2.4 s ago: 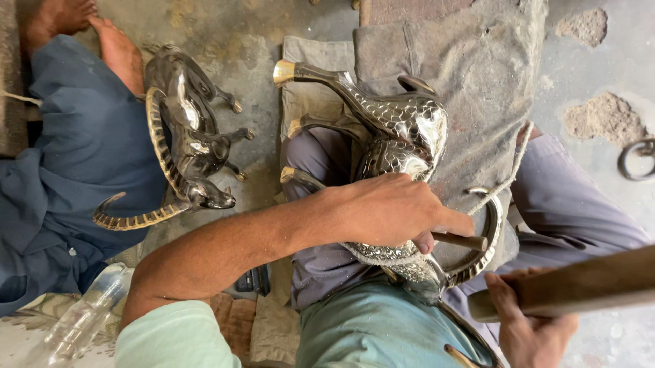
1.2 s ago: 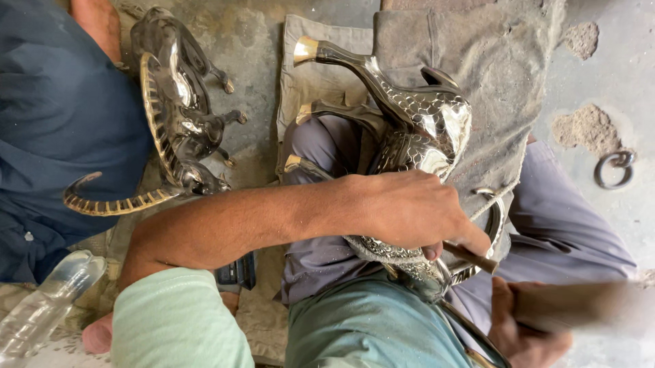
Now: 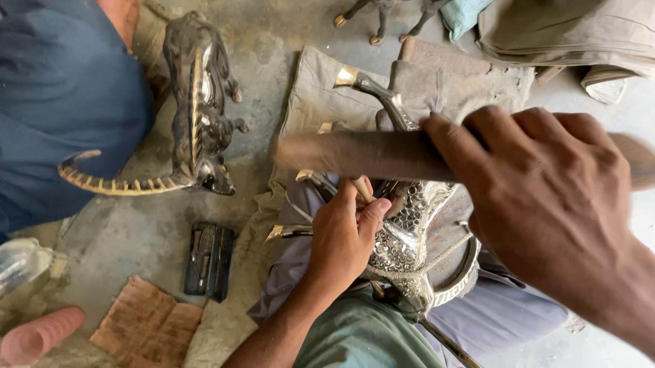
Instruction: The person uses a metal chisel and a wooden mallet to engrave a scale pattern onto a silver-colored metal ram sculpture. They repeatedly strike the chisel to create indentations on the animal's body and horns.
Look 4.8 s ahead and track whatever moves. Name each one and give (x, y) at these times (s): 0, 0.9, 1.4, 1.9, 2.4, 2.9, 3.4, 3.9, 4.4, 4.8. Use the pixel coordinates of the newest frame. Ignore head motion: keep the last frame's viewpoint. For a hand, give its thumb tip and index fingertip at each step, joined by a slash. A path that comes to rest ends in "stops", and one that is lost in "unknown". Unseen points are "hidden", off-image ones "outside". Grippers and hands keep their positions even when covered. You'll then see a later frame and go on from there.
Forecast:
flat wooden mallet stick: (450, 157) (430, 177) (433, 182) (425, 186) (431, 204) (404, 214) (424, 220) (436, 219) (430, 233) (411, 253)
small metal chisel: (364, 191) (373, 203) (376, 207) (371, 213) (370, 223) hidden hidden hidden hidden hidden
left hand: (386, 199)/(369, 196) (394, 210)/(378, 211) (394, 215)/(382, 215) (391, 220)/(380, 218) (388, 226)/(379, 222) (386, 236)/(376, 232) (389, 239)/(372, 243) (387, 241)/(376, 238) (374, 248)/(369, 249) (381, 260)/(379, 253)
right hand: (480, 165)/(441, 121) (488, 181)/(450, 136) (500, 198)/(457, 153) (496, 204)/(455, 161) (484, 218)/(450, 168) (485, 232)/(449, 180) (486, 238)/(446, 184) (485, 236)/(451, 186) (499, 256)/(474, 193) (494, 254)/(467, 193)

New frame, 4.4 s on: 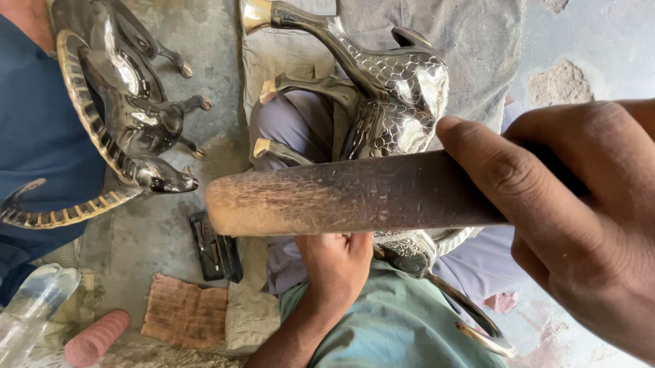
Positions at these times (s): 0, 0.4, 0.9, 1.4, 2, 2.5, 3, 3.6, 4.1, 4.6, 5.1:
flat wooden mallet stick: (404, 191) (380, 225) (433, 238) (506, 179) (467, 202) (442, 208) (480, 211) (503, 202) (489, 188) (487, 187) (501, 172)
small metal chisel: hidden hidden (301, 198) (437, 183) (429, 190) (425, 190) (409, 130) (364, 167) hidden hidden hidden
left hand: (361, 209)/(356, 211) (372, 219)/(367, 213) (350, 197)/(328, 184) (430, 209)/(443, 168) (420, 212)/(434, 178) (418, 210)/(429, 179) (425, 154)/(420, 127) (399, 172)/(375, 164) (373, 194)/(368, 185) (361, 190)/(357, 190) (375, 193)/(366, 183)
right hand: (501, 202)/(451, 129) (490, 203)/(439, 133) (546, 230)/(560, 160) (477, 236)/(502, 223) (464, 245)/(490, 234) (455, 252)/(477, 236) (454, 253)/(472, 243) (478, 240)/(509, 211) (563, 184)/(600, 119) (545, 189)/(559, 130) (553, 175)/(569, 132)

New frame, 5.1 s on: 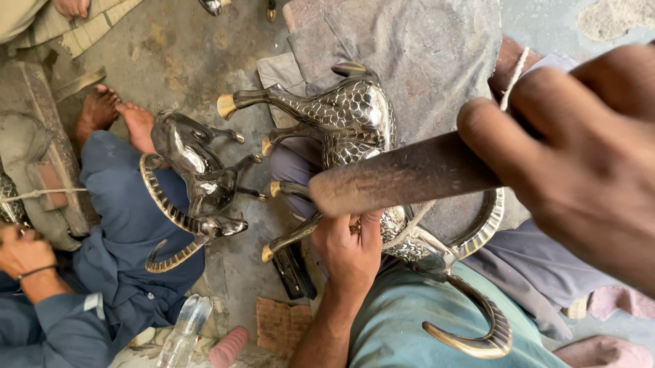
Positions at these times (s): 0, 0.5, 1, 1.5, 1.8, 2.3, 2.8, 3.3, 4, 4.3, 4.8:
flat wooden mallet stick: (430, 169) (425, 164) (462, 95) (491, 138) (588, 182) (553, 204) (562, 223) (501, 209) (528, 206) (594, 209) (534, 204)
small metal chisel: hidden hidden (386, 169) (415, 160) (408, 156) (438, 175) (440, 190) (436, 188) stops
left hand: (375, 204)/(366, 197) (383, 196)/(375, 192) (406, 179)/(385, 166) (418, 174)/(406, 154) (416, 179)/(412, 137) (419, 190)/(449, 162) (415, 192)/(450, 179) (407, 190)/(439, 179) (413, 192)/(440, 174) stops
right hand: (494, 156)/(473, 116) (536, 159)/(495, 101) (542, 139)/(515, 77) (554, 168)/(546, 133) (534, 223)/(571, 200) (511, 263)/(539, 232) (504, 261)/(539, 239) (515, 248)/(543, 220) (529, 243)/(553, 219) (534, 249)/(560, 224) (530, 238)/(561, 223)

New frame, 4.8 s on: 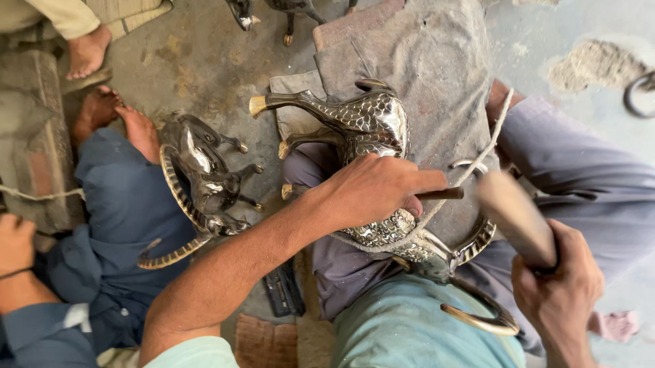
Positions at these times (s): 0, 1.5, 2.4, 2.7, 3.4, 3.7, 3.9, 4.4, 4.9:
flat wooden mallet stick: (519, 220) (622, 219) (600, 220) (572, 227) (546, 225) (584, 156) (536, 117) (345, 124) (342, 145)
small metal chisel: (438, 194) (448, 206) (446, 205) (444, 206) (444, 215) (321, 177) (331, 181) (337, 174) (333, 186)
left hand: (417, 196)/(445, 182) (420, 198)/(467, 198) (420, 202)/(450, 197) (420, 205)/(447, 197) (425, 198)/(456, 196) (342, 182)/(334, 174) (347, 183)/(340, 180) (349, 180)/(343, 172) (347, 185)/(344, 185)
right hand: (517, 250)/(542, 237) (537, 241)/(563, 231) (534, 241)/(550, 231) (531, 244)/(554, 226) (546, 242)/(564, 224) (536, 209)/(574, 189) (544, 183)/(574, 142) (437, 103)/(386, 76) (395, 124)/(357, 100)

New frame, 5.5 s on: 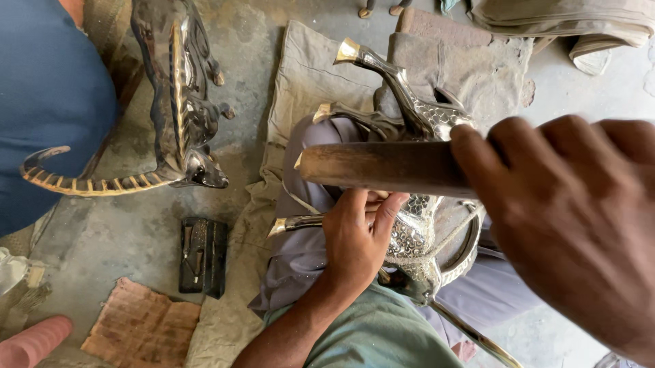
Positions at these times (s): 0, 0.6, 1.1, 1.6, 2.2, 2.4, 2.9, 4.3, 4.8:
flat wooden mallet stick: (425, 168) (408, 173) (410, 189) (431, 202) (448, 208) (519, 163) (506, 213) (494, 210) (548, 207)
small metal chisel: hidden hidden hidden hidden hidden (350, 179) (449, 203) (444, 208) (437, 212)
left hand: (400, 196)/(388, 190) (401, 202)/(391, 194) (398, 210)/(386, 205) (389, 215)/(377, 216) (371, 214)/(358, 217) (378, 201)/(362, 181) (446, 221)/(456, 192) (436, 225)/(452, 197) (430, 228)/(440, 202)
right hand: (497, 173)/(469, 132) (513, 178)/(483, 139) (506, 197)/(487, 160) (499, 213)/(480, 167) (538, 237)/(524, 182) (541, 221)/(580, 180) (517, 241)/(533, 205) (496, 232)/(512, 206) (503, 228)/(520, 213)

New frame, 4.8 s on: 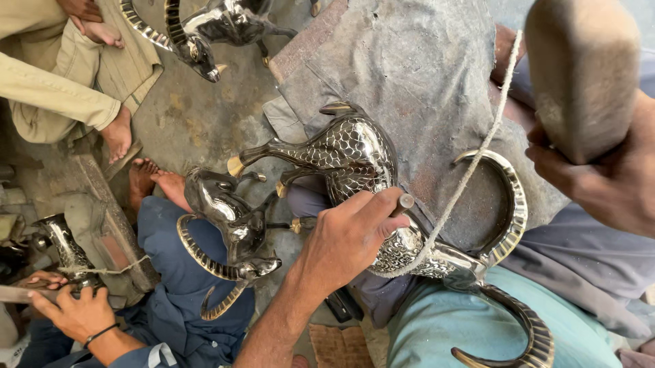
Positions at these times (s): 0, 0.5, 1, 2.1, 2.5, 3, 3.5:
flat wooden mallet stick: (583, 77) (489, 185) (543, 146) (500, 189) (528, 116) (504, 152) (505, 136)
small metal chisel: (402, 206) (400, 209) (398, 212) (367, 206) (377, 208) stops
left hand: (407, 225)/(397, 197) (404, 229)/(401, 193) (404, 229)/(401, 193) (387, 217)/(382, 194) (394, 217)/(381, 195) (392, 215)/(380, 191) (389, 214)/(380, 189)
right hand: (530, 150)/(542, 115) (576, 184)/(547, 158) (529, 197)/(515, 148) (563, 205)/(545, 162) (557, 214)/(548, 129) (564, 175)/(536, 116) (559, 186)/(534, 123)

